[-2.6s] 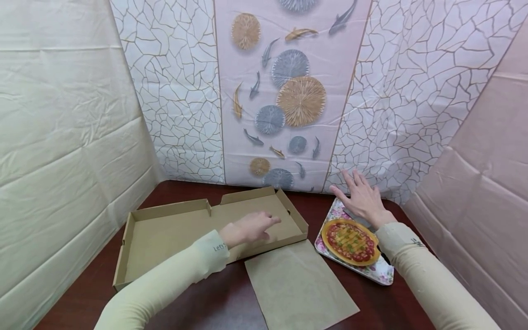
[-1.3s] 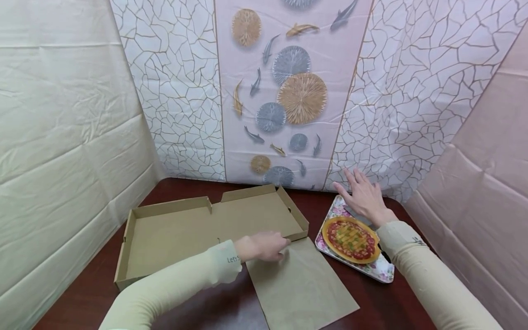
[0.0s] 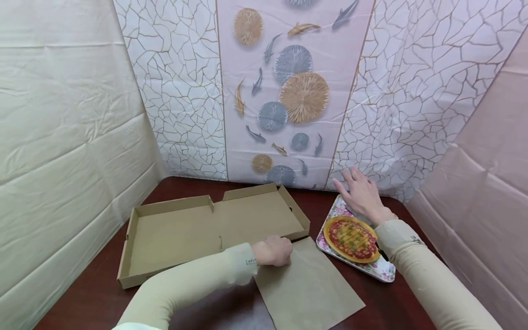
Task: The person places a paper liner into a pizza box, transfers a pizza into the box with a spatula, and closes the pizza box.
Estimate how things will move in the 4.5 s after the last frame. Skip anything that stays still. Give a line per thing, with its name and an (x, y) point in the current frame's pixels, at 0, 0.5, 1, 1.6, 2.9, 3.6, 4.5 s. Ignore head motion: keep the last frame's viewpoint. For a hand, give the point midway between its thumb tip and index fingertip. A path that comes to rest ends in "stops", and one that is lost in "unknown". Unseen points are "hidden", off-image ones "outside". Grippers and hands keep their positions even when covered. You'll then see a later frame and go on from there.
brown paper liner sheet: (305, 283) (306, 282) (306, 281) (306, 281) (300, 278) (295, 275) (284, 266)
left hand: (290, 256) (290, 257) (291, 255) (291, 249) (287, 235) (287, 232) (279, 223)

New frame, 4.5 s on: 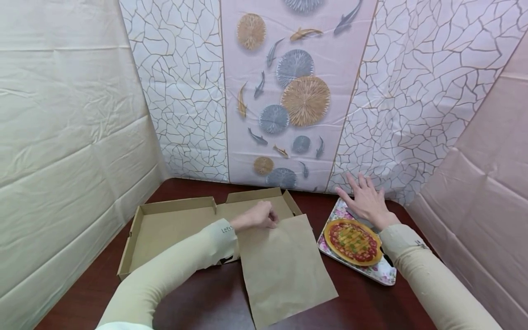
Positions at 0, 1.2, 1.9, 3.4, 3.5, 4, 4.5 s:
brown paper liner sheet: (285, 268) (270, 258) (260, 253) (238, 245) (236, 246) (228, 242) (222, 242)
left hand: (281, 225) (269, 216) (260, 211) (243, 207) (241, 207) (234, 205) (229, 205)

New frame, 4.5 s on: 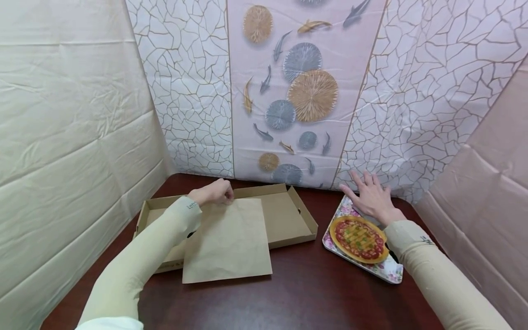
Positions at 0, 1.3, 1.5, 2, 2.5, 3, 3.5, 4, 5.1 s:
brown paper liner sheet: (228, 238) (209, 238) (204, 237) (198, 234) (193, 232) (191, 230) (193, 228) (192, 224) (187, 224)
left hand: (234, 201) (216, 201) (211, 199) (206, 197) (201, 196) (200, 194) (200, 193) (200, 192) (196, 189)

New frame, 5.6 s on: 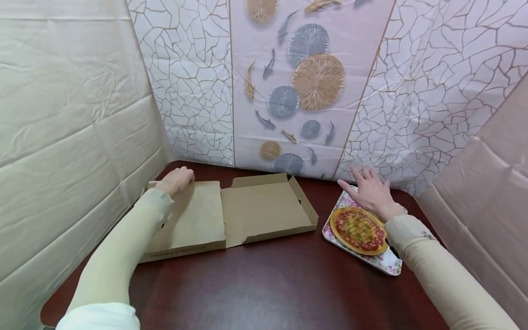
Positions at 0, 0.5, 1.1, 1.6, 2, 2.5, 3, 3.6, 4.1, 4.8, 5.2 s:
left hand: (195, 184) (195, 184) (192, 184) (195, 187) (195, 187) (195, 187) (192, 188) (207, 175) (225, 164) stops

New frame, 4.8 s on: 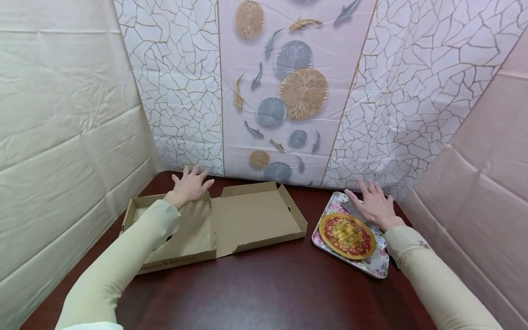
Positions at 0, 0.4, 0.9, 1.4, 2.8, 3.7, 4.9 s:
metal spatula with black handle: (365, 217) (365, 217) (365, 217) (365, 217) (365, 217) (376, 222) (375, 221)
right hand: (357, 185) (361, 186) (367, 189) (375, 192) (394, 219) (400, 238) (399, 238)

